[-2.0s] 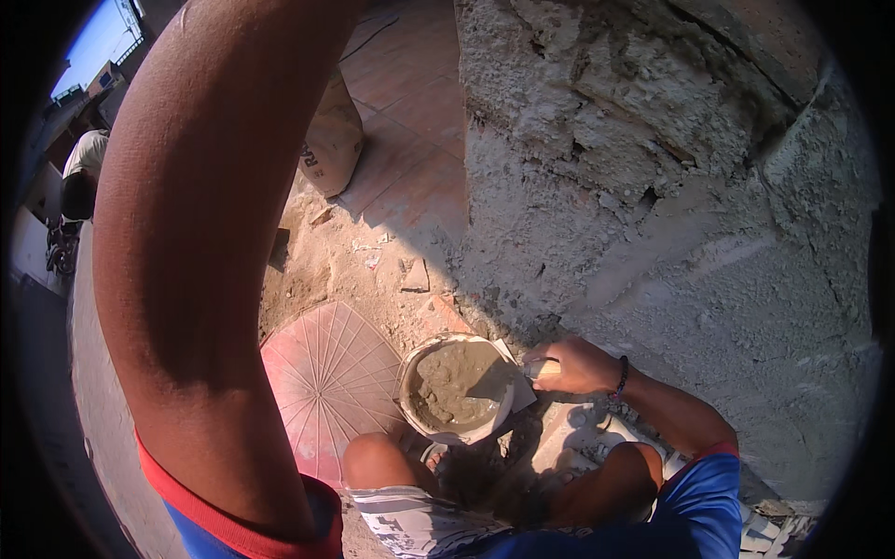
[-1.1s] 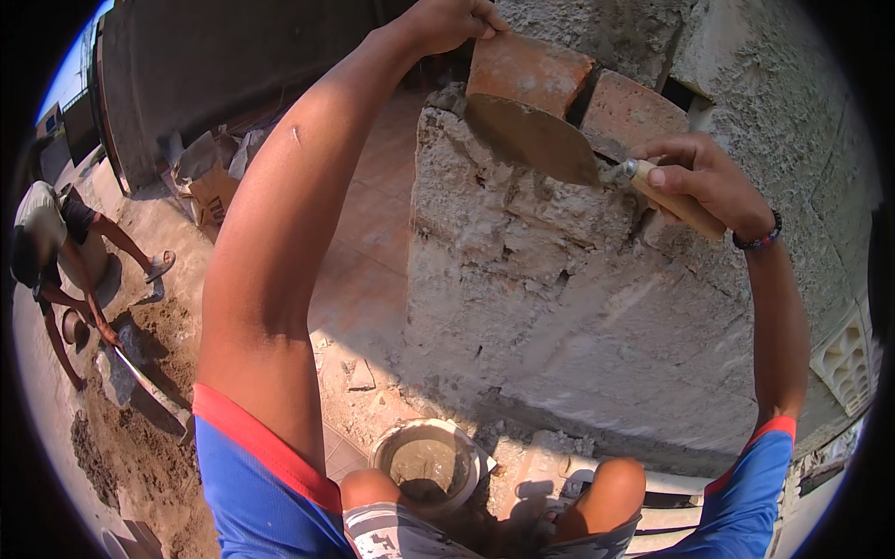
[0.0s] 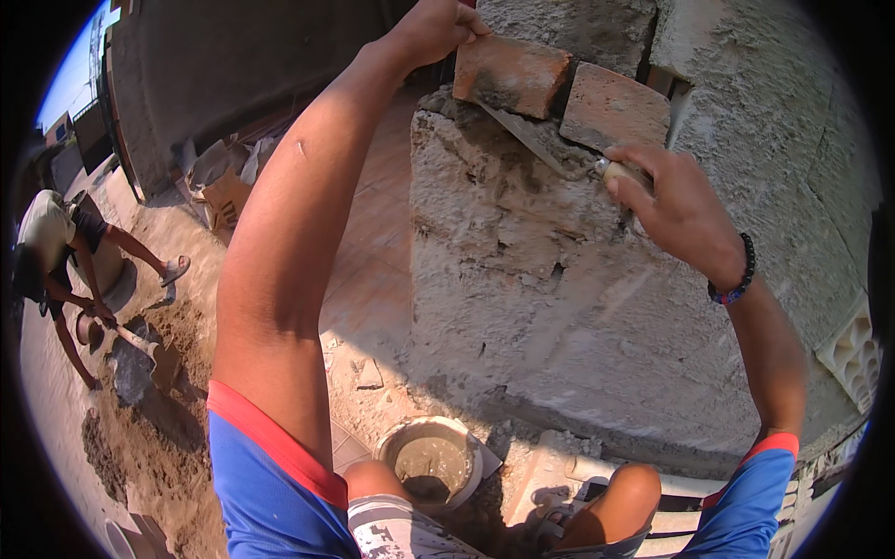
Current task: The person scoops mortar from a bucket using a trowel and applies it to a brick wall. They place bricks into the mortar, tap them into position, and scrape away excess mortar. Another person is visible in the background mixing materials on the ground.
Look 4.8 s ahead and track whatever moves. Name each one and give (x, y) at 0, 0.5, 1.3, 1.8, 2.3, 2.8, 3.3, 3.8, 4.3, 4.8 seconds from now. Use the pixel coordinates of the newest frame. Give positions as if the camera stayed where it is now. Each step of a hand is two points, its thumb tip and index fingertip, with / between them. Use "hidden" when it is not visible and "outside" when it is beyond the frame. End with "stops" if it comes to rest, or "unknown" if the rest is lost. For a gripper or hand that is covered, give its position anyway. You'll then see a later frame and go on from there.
wooden-handled masonry trowel: (559, 157) (550, 173) (581, 93) (531, 114) (536, 157) (614, 142) (534, 100) (585, 85) (519, 89) (590, 87)
left hand: (468, 35)/(482, 35) (465, 36)/(484, 28) (444, 35)/(478, 34) (463, 41)/(482, 28) (471, 49)/(488, 32) (466, 45)/(484, 30) (460, 45)/(480, 30) (464, 42)/(483, 29) (455, 32)/(476, 29) (459, 40)/(483, 35)
right hand: (617, 181)/(616, 160) (639, 191)/(631, 158) (652, 116)/(648, 104) (600, 114)/(595, 92) (621, 198)/(587, 162) (687, 219)/(648, 169) (628, 131)/(589, 99) (671, 133)/(642, 95) (597, 117)/(583, 105) (692, 138)/(657, 106)

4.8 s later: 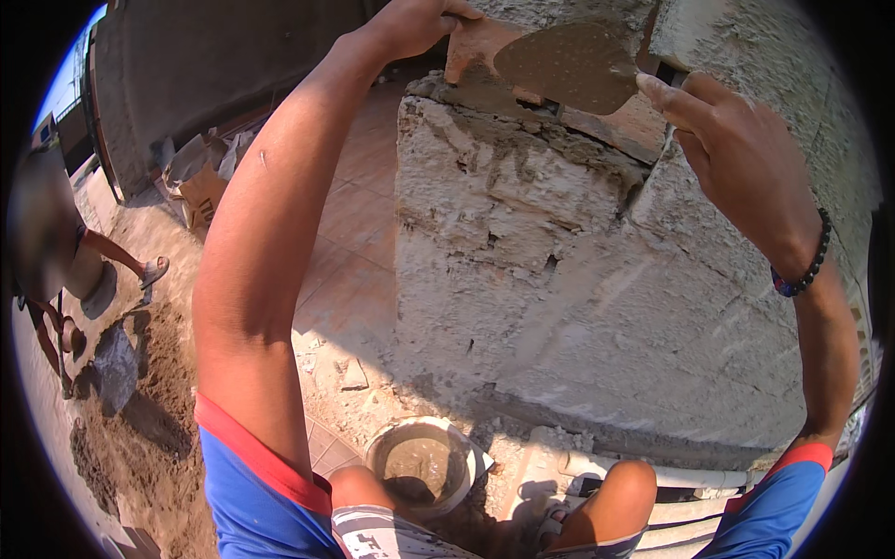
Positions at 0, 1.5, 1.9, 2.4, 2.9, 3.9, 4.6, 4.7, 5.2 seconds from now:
wooden-handled masonry trowel: (592, 71) (649, 155) (677, 143) (694, 135) (633, 128) (606, 111) (542, 80) (517, 80) (595, 60)
left hand: (451, 24)/(475, 20) (468, 34)/(473, 17) (469, 37)/(471, 24) (484, 38)/(495, 28) (483, 44)/(504, 14) (482, 40)/(497, 24) (472, 15)/(489, 16) (469, 13)/(492, 15) (471, 8)/(487, 9)
right hand: (696, 126)/(661, 93) (740, 203)/(714, 172) (754, 194)/(736, 162) (769, 197)/(750, 162) (720, 189)/(701, 154) (702, 166)/(674, 133) (657, 111)/(618, 83) (634, 110)/(595, 85) (689, 88)/(664, 61)

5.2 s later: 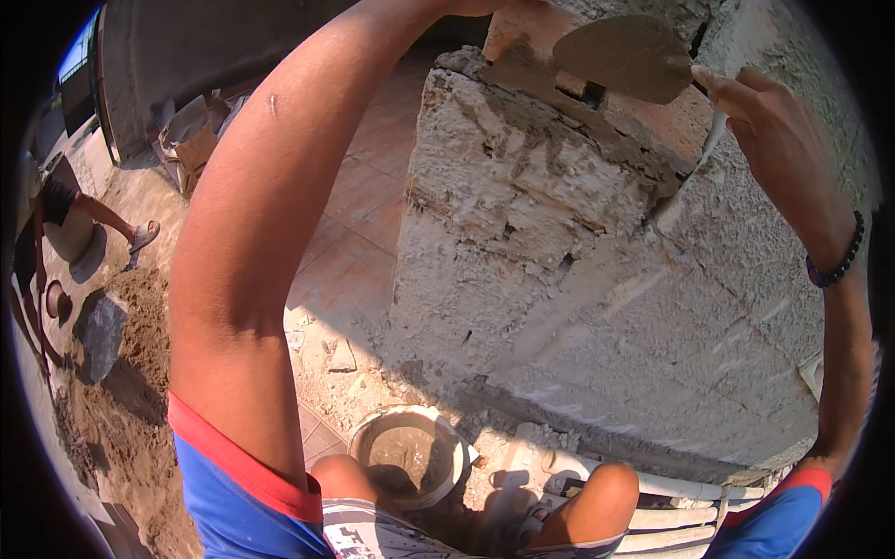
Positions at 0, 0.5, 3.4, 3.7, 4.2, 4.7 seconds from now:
wooden-handled masonry trowel: (643, 63) (650, 104) (439, 447) (497, 423) (702, 175) (676, 58)
left hand: outside outside (500, 8)/outside (508, 39)/(527, 18) (513, 51)/(527, 36) (516, 50)/(529, 35)
right hand: (733, 109)/(712, 78) (743, 143)/(711, 104) (478, 451)/(467, 435) (572, 440)/(558, 414) (798, 227)/(770, 200) (747, 80)/(738, 104)

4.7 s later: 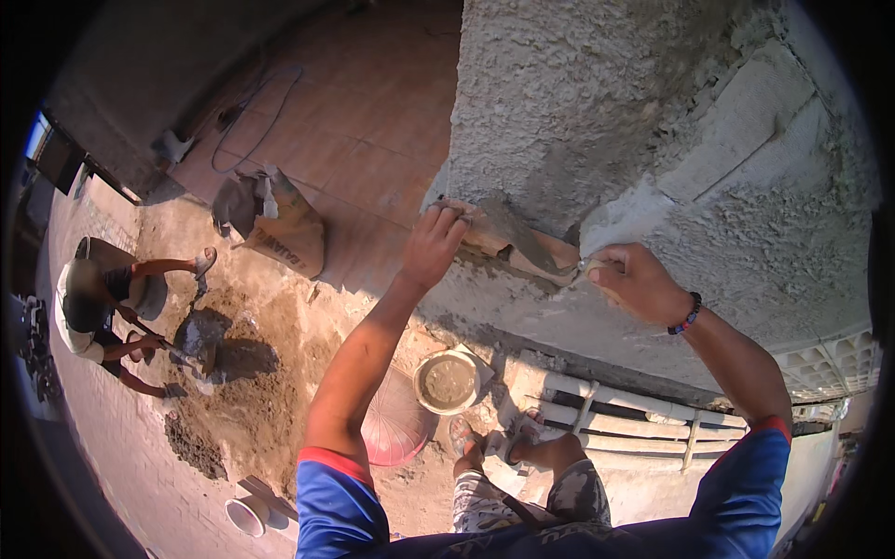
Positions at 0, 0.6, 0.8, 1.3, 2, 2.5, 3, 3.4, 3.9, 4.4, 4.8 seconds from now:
wooden-handled masonry trowel: (548, 259) (562, 272) (567, 275) (545, 283) (521, 285) (544, 286) (511, 267) (537, 282) (542, 291) (532, 293) (539, 318)
right hand: (593, 282)/(594, 278) (599, 294)/(591, 300) (604, 312)/(591, 315) (571, 326)/(555, 331) (553, 326)/(538, 330) (570, 330)/(555, 331) (541, 309)/(529, 303) (568, 325)/(552, 318) (571, 338)/(550, 328) (564, 336)/(547, 327) (566, 376)/(561, 351)

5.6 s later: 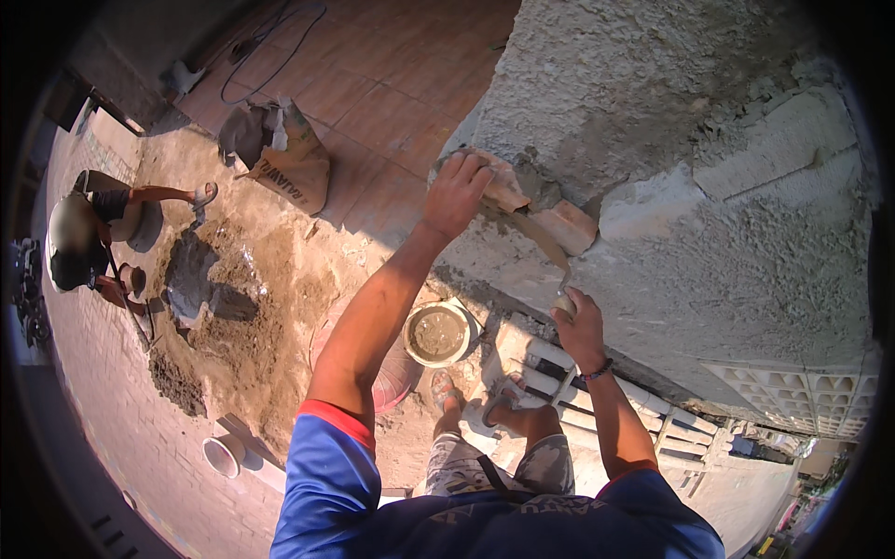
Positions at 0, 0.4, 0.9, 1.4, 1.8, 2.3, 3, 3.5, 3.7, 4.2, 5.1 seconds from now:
wooden-handled masonry trowel: (552, 253) (576, 267) (585, 253) (565, 376) (528, 396) (436, 299) (414, 172) (408, 176) (408, 178) (413, 181) (431, 176)
left hand: (482, 186)/(488, 176) (483, 187)/(490, 175) (480, 184)/(486, 171) (412, 308)/(398, 301) (437, 395)/(433, 397) (438, 402)/(435, 395) (396, 452)/(392, 451) (394, 444)/(390, 443) (392, 448)/(388, 448) (396, 440)/(393, 439) (392, 447)/(389, 448)
right hand: (557, 310)/(568, 288) (576, 337)/(587, 312) (591, 322)/(600, 289) (565, 392)/(570, 369) (542, 425)/(541, 423) (457, 343)/(447, 338) (398, 180)/(397, 185) (397, 182)/(392, 189) (394, 182)/(391, 188) (402, 189)/(397, 195) (408, 177)/(408, 184)

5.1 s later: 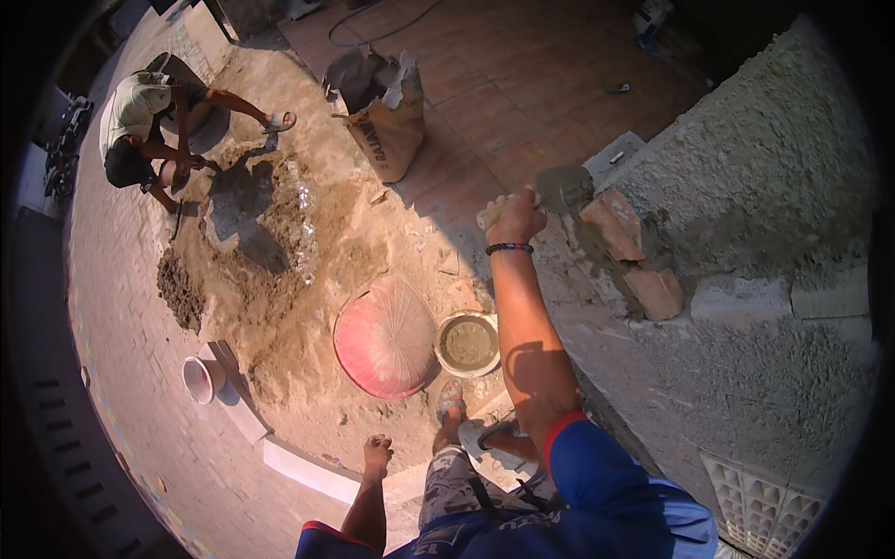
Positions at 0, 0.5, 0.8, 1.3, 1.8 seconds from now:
wooden-handled masonry trowel: (551, 194) (553, 183) (524, 195) (538, 357) (487, 345)
left hand: (388, 438)/(384, 437) (391, 433)/(387, 431) (397, 421)/(393, 420) (434, 410)/(433, 406) (452, 381)/(451, 377)
right hand: (529, 186)/(525, 193) (522, 177)/(522, 184) (497, 215)/(501, 223) (549, 400)/(543, 389) (491, 375)/(495, 363)

